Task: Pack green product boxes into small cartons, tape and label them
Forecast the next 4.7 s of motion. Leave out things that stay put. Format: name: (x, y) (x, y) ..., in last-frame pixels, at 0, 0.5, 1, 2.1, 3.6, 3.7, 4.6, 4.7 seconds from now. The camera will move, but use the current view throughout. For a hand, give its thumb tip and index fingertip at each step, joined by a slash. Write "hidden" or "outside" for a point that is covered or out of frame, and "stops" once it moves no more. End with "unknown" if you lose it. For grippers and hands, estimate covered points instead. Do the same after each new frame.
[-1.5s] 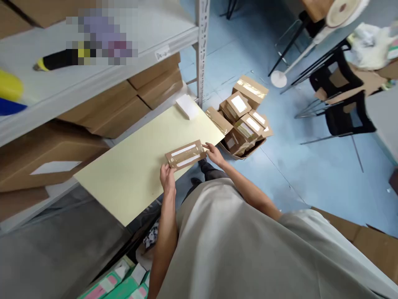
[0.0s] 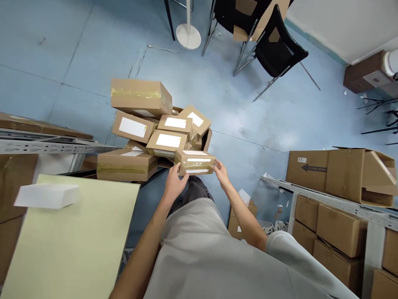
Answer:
small sealed carton with white label: (195, 162) (172, 133) (130, 142) stops
left hand: (187, 174)/(183, 162) (162, 153)/(145, 139) (163, 183)/(162, 178) outside outside outside outside outside
right hand: (211, 166)/(213, 159) (188, 135)/(191, 125) (177, 148)/(179, 141) outside outside outside outside outside

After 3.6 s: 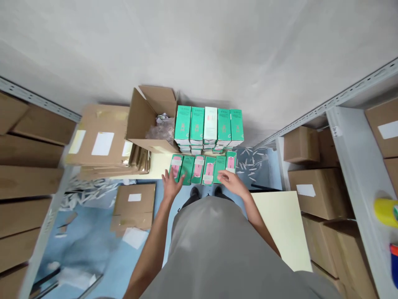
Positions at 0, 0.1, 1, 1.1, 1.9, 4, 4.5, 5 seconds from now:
green product box with pink picture: (176, 166) (176, 166) (179, 172) (196, 176) (316, 268) (303, 236) (303, 217) (295, 219)
left hand: (184, 174)/(174, 168) (186, 174)/(174, 167) (177, 183)/(171, 168) (194, 188)/(189, 170) (313, 274)/(308, 248) (295, 246)/(298, 223) (282, 214)/(283, 203) unknown
right hand: (216, 178)/(215, 174) (211, 180)/(211, 175) (211, 199)/(213, 190) (221, 201)/(225, 187) (340, 271)/(320, 259) (308, 248)/(302, 245) (288, 216)/(298, 215) (284, 215)/(287, 208)

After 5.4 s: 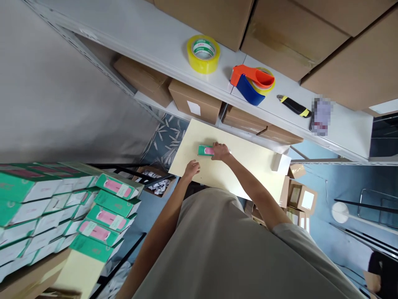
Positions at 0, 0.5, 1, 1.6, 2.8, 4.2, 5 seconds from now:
green product box with pink picture: (208, 150) (209, 153) (213, 160) (215, 158) (208, 156) (216, 158) (212, 156)
left hand: (203, 163)/(198, 158) (216, 168)/(200, 154) (214, 181)/(207, 161) (211, 180)/(203, 168) (192, 171)/(199, 167) (205, 176)/(203, 170) (196, 169)/(199, 168)
right hand: (213, 157)/(212, 146) (206, 155)/(214, 156) (219, 146)/(216, 139) (223, 142)/(222, 138) (224, 143)/(221, 132) (233, 144)/(222, 138) (229, 144)/(225, 140)

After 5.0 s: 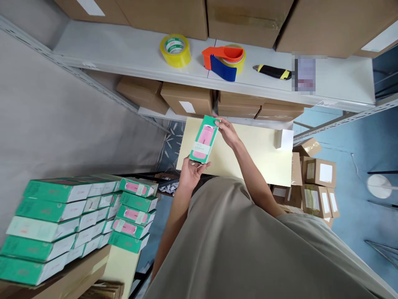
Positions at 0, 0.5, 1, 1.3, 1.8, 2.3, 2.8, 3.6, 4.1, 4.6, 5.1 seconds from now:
green product box with pink picture: (205, 140) (204, 160) (199, 143) (195, 133) stops
foldable brown carton with white labels: hidden hidden hidden hidden outside outside outside outside outside outside (141, 141)
left hand: (192, 154)/(196, 154) (199, 167)/(202, 166) (191, 145)/(191, 146) (188, 159)/(189, 157) (152, 206)/(148, 204) outside outside outside outside outside (85, 201)/(102, 184)
right hand: (214, 122)/(212, 122) (207, 146)/(205, 145) unknown

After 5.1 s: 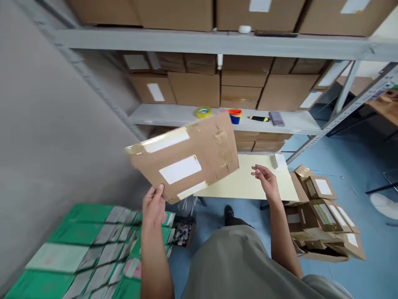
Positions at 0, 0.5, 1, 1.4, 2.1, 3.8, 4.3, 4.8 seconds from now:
foldable brown carton with white labels: (185, 158) (242, 159) (241, 163) (240, 163) (242, 163) (239, 167) (240, 166) (236, 165)
left hand: (164, 185)/(165, 182) (225, 158)/(220, 159) unknown
right hand: (256, 170)/(253, 167) (271, 160)/(270, 162) (259, 166)/(255, 165) (254, 168)/(255, 169) (250, 171)/(249, 165) unknown

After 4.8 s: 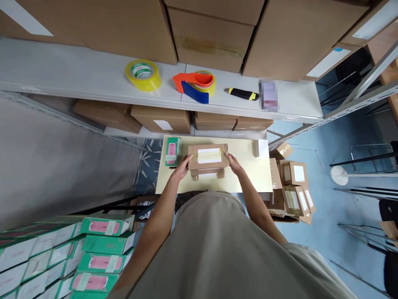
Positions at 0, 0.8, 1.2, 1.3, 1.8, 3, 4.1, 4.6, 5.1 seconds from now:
orange and blue tape dispenser: (195, 86) (195, 86) (195, 86) (195, 86) (192, 85) (211, 173) (221, 162) (218, 158) (215, 162)
left hand: (193, 154)/(192, 155) (192, 159)/(187, 158) (186, 148)/(186, 144) (185, 136)/(185, 129) (187, 113)/(191, 104) (196, 173)/(196, 165) (174, 158)/(173, 163) (178, 157)/(178, 164) (187, 162)/(188, 166)
right hand: (226, 152)/(220, 153) (224, 160)/(224, 159) (220, 150)/(219, 142) (213, 136)/(213, 126) (193, 95)/(196, 81) (207, 185)/(206, 177) (218, 167)/(229, 168) (213, 161)/(226, 162) (209, 163)/(223, 165)

